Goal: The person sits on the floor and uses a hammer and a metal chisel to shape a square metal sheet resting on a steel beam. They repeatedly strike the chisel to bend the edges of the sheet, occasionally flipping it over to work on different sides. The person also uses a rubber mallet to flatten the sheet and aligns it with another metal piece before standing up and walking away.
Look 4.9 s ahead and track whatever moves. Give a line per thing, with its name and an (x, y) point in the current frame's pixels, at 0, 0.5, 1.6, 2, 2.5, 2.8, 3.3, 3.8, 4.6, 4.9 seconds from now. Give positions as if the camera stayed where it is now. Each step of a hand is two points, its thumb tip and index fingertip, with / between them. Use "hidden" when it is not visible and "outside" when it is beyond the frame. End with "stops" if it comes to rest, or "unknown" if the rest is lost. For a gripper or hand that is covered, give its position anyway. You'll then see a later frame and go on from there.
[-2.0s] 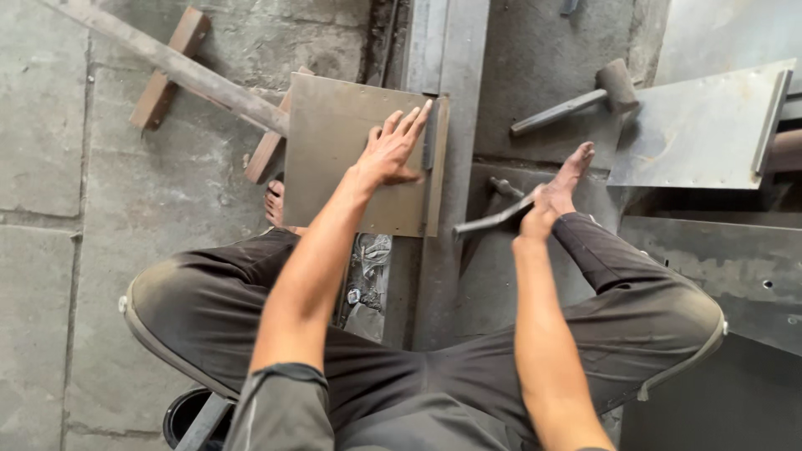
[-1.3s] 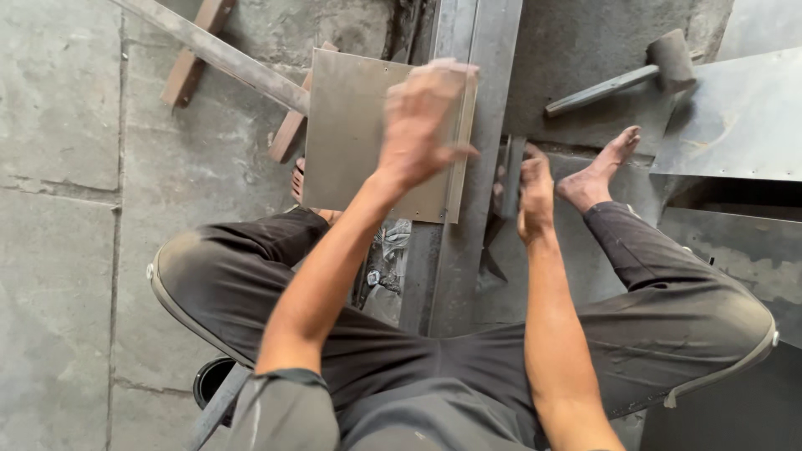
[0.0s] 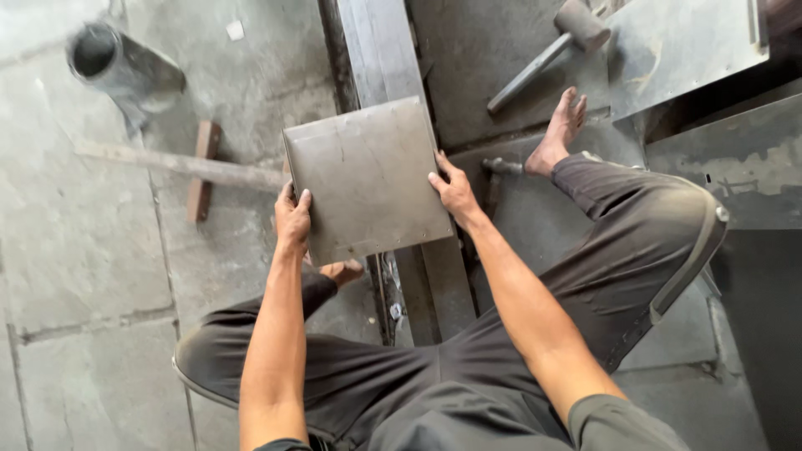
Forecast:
square metal sheet with folded edge: (367, 179) (370, 173) (377, 149) (376, 153) (371, 156) (372, 151) (372, 147) (371, 159) (369, 153) (369, 165)
ball-peen hammer: (493, 198) (493, 198) (493, 198) (493, 198) (493, 198) (493, 198) (495, 197) (570, 203) (560, 195) (740, 190)
wide flat metal chisel: hidden hidden (497, 275) (494, 254) (469, 177) (471, 178) (455, 189) (460, 181) (460, 169) (449, 132)
left hand: (308, 192)/(303, 177) (301, 189)/(294, 180) (445, 166)/(432, 125) (436, 167)/(424, 124) (435, 171)/(421, 126) (470, 195)/(460, 156) (457, 192)/(458, 166) (462, 189)/(458, 167) (460, 178)/(456, 157) (450, 147)/(443, 127)
right hand: (429, 174)/(432, 149) (429, 166)/(435, 146) (488, 259)/(496, 248) (496, 245)/(509, 232) (489, 180)/(488, 166) (483, 182)/(479, 160) (477, 232)/(502, 214) (556, 264)/(557, 241) (544, 252)/(551, 249) (685, 208)/(663, 195)

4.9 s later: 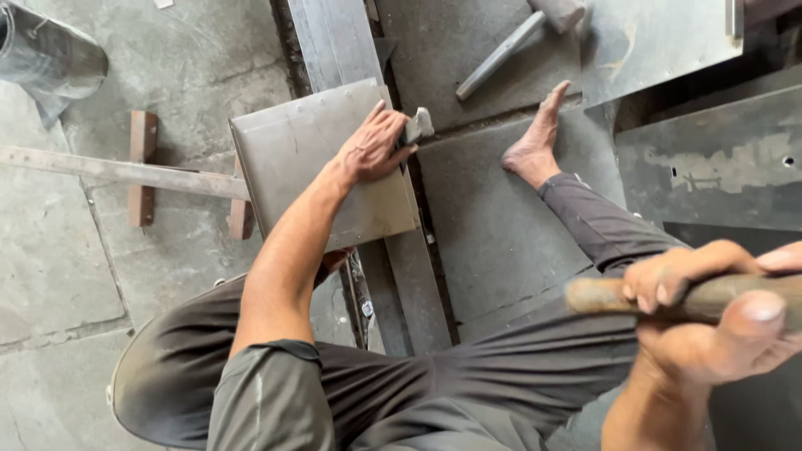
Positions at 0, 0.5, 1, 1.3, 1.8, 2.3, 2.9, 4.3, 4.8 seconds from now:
square metal sheet with folded edge: (323, 169) (324, 167) (322, 158) (328, 162) (327, 165) (329, 170) (313, 160) (264, 186) (275, 197)
ball-peen hammer: (739, 298) (578, 129) (480, 127) (475, 196) (492, 208) (457, 186) stops
wide flat metal chisel: (412, 129) (399, 103) (398, 86) (409, 149) (416, 183) hidden hidden hidden hidden
left hand: (413, 148)/(405, 124) (402, 122)/(394, 100) (399, 123)/(399, 102) (412, 168)/(413, 138) (420, 204)/(418, 176) (386, 209)/(378, 169) (215, 169)/(221, 179) (135, 212)/(151, 229) (141, 225)/(159, 235)
right hand: (666, 272)/(641, 248) (535, 184)/(544, 174) (479, 187)/(488, 166) (483, 242)/(500, 219) (485, 243)/(493, 233) (430, 197)/(446, 177) (417, 207)/(414, 167) (414, 214)/(397, 188) (424, 241)/(396, 241)

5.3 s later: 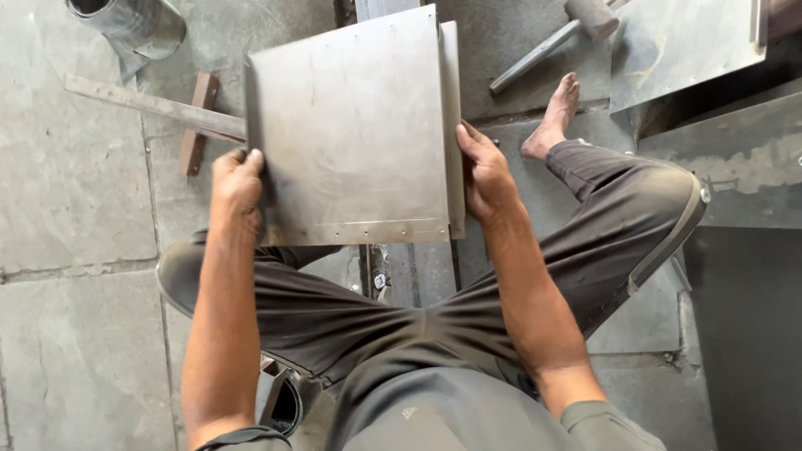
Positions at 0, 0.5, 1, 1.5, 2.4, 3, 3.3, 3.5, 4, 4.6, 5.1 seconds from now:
square metal sheet with folded edge: (353, 134) (320, 174) (220, 85) (229, 8) (302, 41) (307, 39) (309, 39) (305, 37) (308, 33) (307, 37) (314, 32)
large mallet: (559, 40) (559, 40) (559, 40) (559, 40) (519, 17) (401, 44) (416, 47) (364, 70) (404, 7) outside outside
left hand: (256, 150)/(266, 147) (187, 140)/(232, 109) (181, 135)/(146, 87) (194, 42)/(168, 16) (277, 67)/(244, 57) (289, 69)/(256, 72) (290, 67)/(257, 68) (289, 66)/(256, 66) (291, 64)/(258, 62) stops
right hand: (464, 127)/(440, 119) (471, 176)/(443, 179) (393, 110)/(384, 66) outside (465, 99)/(484, 80) (387, 108)/(403, 88) (383, 118)/(401, 105) (366, 128)/(385, 109) (372, 82)/(402, 50) (368, 40)/outside (381, 19)/outside

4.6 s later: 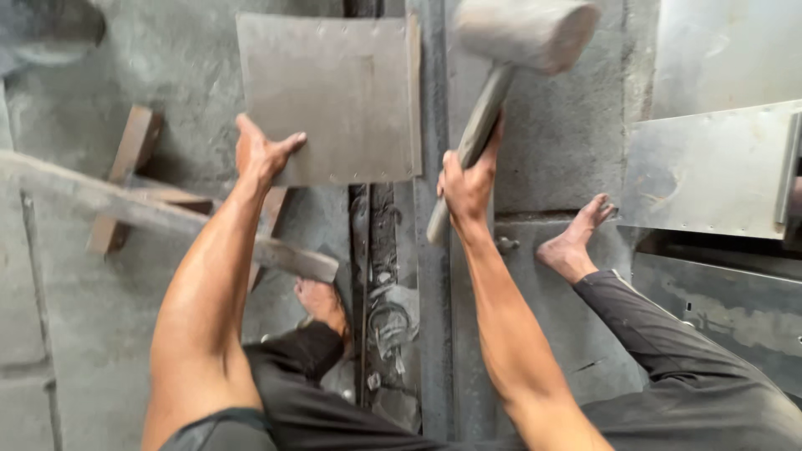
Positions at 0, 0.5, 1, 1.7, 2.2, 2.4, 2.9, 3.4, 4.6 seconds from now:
large mallet: (499, 81) (510, 56) (469, 52) (440, 116) (491, 144) (493, 159) (467, 183) (459, 138) (451, 57)
right hand: (444, 159)/(486, 106) (458, 129)/(499, 74) (457, 140)/(486, 66) (444, 180)/(475, 125) (457, 215)/(496, 164) (453, 232)/(488, 184) (455, 250)/(484, 200) (458, 218)/(485, 165) (464, 120)/(482, 43)

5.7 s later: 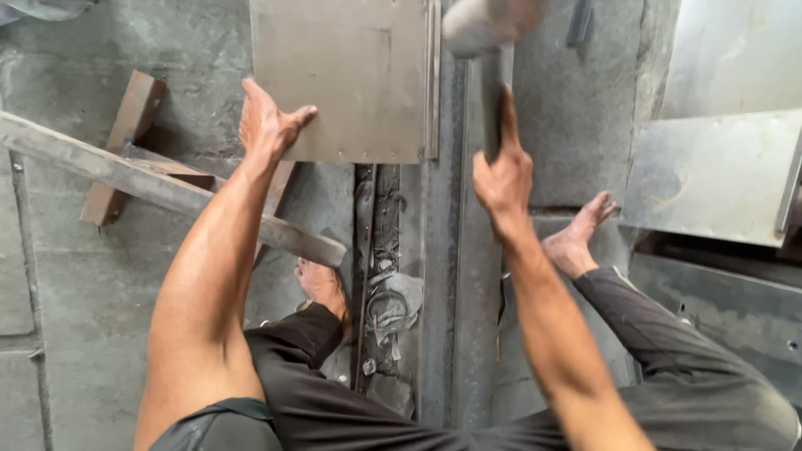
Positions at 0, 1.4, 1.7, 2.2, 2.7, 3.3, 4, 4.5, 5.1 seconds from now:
square metal sheet with folded edge: (345, 75) (341, 77) (343, 75) (338, 69) (403, 173) (415, 261) (409, 254) (411, 237) (409, 253)
ball-peen hammer: (497, 277) (497, 277) (497, 277) (497, 277) (497, 277) (497, 277) (497, 277) (495, 283) (538, 251)
large mallet: (491, 69) (467, 115) (483, 50) (537, 35) (635, 147) stops
left hand: (315, 106)/(259, 83) (313, 107)/(255, 85) (313, 108)/(256, 84) (308, 109)/(246, 78) (302, 214)/(266, 200) (439, 247)/(430, 198) (424, 226)/(409, 224) (423, 220)/(407, 215) (434, 224)/(421, 221)
right hand: (484, 155)/(510, 84) (464, 198)/(489, 142) (482, 127)/(507, 54) (517, 103)/(560, 50) (531, 173)/(587, 134) (530, 234)/(558, 221) (513, 226)/(531, 211) (481, 310)/(489, 308) (519, 289)/(533, 281)

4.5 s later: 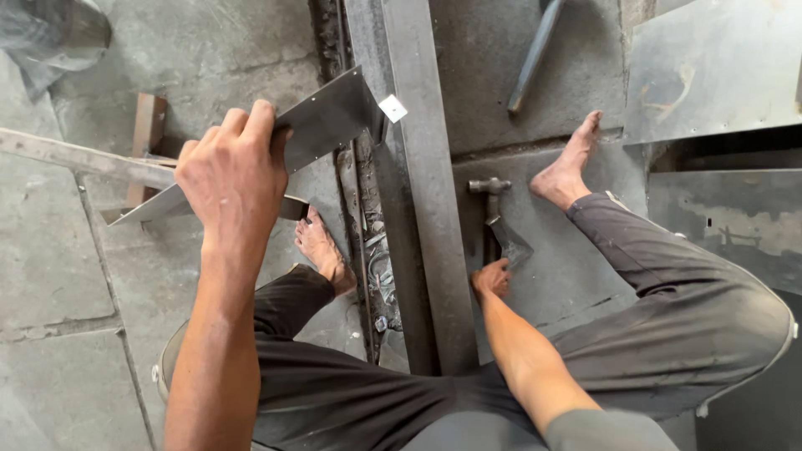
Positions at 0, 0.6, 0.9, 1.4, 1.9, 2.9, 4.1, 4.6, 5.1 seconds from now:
square metal sheet with folded edge: (276, 144) (266, 154) (272, 168) (271, 168) (270, 164) (280, 177) (336, 216) (342, 221) (339, 215)
ball-peen hammer: (491, 232) (508, 185) (577, 146) (465, 150) (454, 149) (540, 217) (524, 244) (490, 219) (504, 257)
left hand: (285, 128)/(262, 123) (280, 124)/(262, 121) (303, 119)/(289, 113) (306, 120)/(294, 120) (308, 124)/(295, 122) (304, 136)/(280, 115) (405, 241)/(401, 177) (418, 270)/(404, 186) (417, 268)/(403, 183)
right hand: (476, 258)/(486, 256) (488, 222)/(502, 211) (557, 209)/(603, 144) (478, 213)/(486, 131) (473, 213)/(476, 134) (523, 235)/(540, 195) (512, 245)/(522, 229) (474, 223)/(488, 192) (488, 270)/(501, 249)

